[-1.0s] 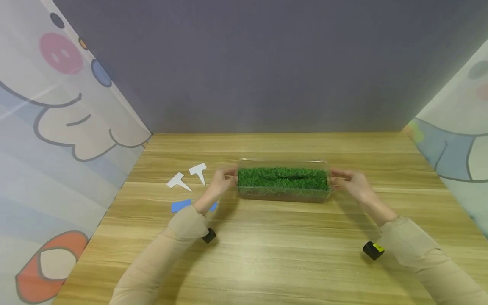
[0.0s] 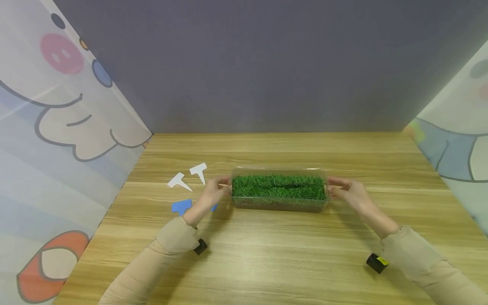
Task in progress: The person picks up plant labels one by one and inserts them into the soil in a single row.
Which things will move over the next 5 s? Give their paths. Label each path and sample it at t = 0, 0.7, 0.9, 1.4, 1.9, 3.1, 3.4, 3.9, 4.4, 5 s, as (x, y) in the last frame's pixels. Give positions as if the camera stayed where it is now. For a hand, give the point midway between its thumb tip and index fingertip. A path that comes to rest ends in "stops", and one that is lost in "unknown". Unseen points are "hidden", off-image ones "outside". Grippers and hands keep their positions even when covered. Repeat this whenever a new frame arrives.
left hand: (229, 184) (217, 192) (208, 197) (193, 205) (185, 208) (185, 210) (184, 210) (180, 210) (177, 212) (176, 212)

